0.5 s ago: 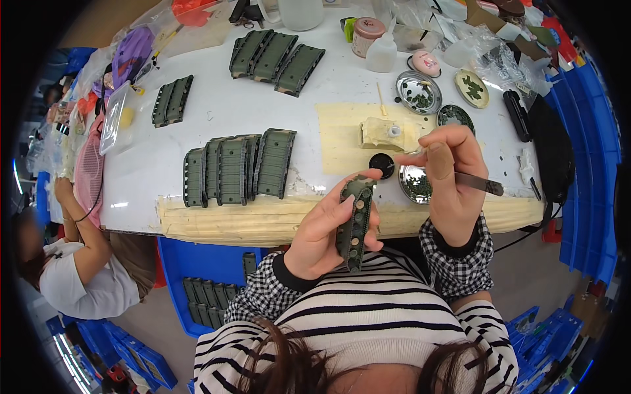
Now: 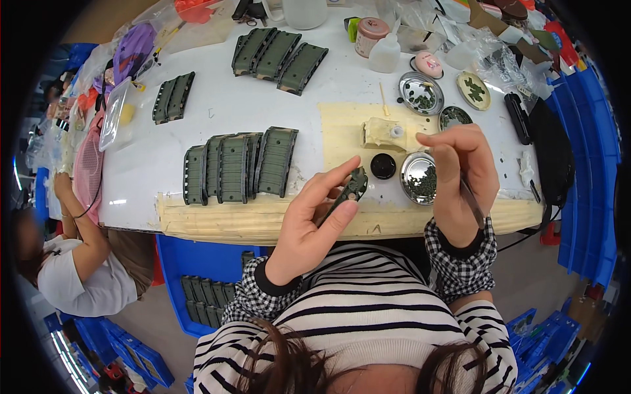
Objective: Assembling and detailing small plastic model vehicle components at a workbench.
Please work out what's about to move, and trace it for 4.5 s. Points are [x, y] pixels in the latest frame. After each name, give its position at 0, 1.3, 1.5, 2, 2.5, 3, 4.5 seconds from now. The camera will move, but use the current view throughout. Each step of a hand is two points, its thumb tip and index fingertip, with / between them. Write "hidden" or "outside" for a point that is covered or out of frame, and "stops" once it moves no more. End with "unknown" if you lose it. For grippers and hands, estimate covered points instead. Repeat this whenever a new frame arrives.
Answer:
green plastic model track section: [344, 197] [289, 201] [184, 189] [181, 182] [179, 176] stops
green plastic model track section: [180, 96] [180, 96] [180, 96] [180, 96] [180, 88] [269, 176] [371, 207]
metal tweezers: [465, 192] [419, 159] [481, 190] [506, 220] [496, 203] [469, 181] [427, 244]
left hand: [353, 207]/[351, 161] [275, 195]/[284, 163] [202, 189]/[170, 168] [163, 165]/[157, 165] [187, 81]/[171, 89] [230, 177]/[248, 135] [363, 178]/[382, 193]
right hand: [429, 145]/[433, 138] [408, 132]/[414, 113] [457, 147]/[468, 127] [507, 177]/[488, 157] [533, 198]/[473, 174] [448, 170]/[447, 166] [390, 247]/[390, 208]

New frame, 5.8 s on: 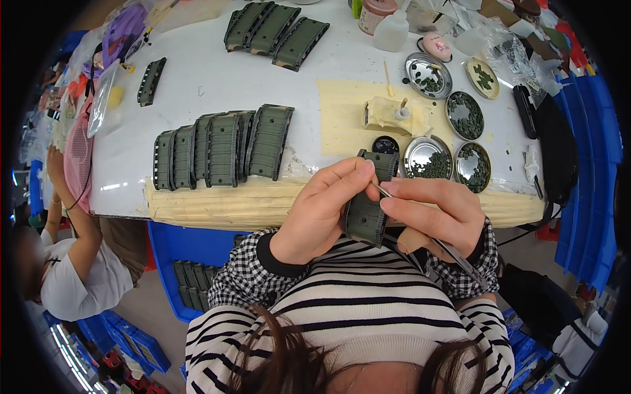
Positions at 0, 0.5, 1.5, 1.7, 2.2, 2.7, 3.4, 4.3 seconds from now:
green plastic model track section: [369, 199] [368, 200] [331, 180] [325, 176] [323, 168] [324, 170] [325, 170] [328, 174]
metal tweezers: [430, 234] [431, 234] [437, 165] [437, 165] [451, 205] [441, 204] [436, 211] [440, 222]
left hand: [363, 163]/[372, 189] [363, 165]/[373, 188] [343, 184]/[341, 143] [331, 174]/[326, 139] [320, 163]/[319, 136] [322, 163]/[323, 137] [326, 164]/[325, 138] [327, 167]/[329, 137]
right hand: [401, 223]/[386, 201] [391, 241]/[386, 201] [408, 152]/[404, 147] [407, 151]/[404, 146] [424, 193]/[407, 182] [406, 196]/[393, 180] [399, 200]/[388, 186] [398, 215]/[391, 192]

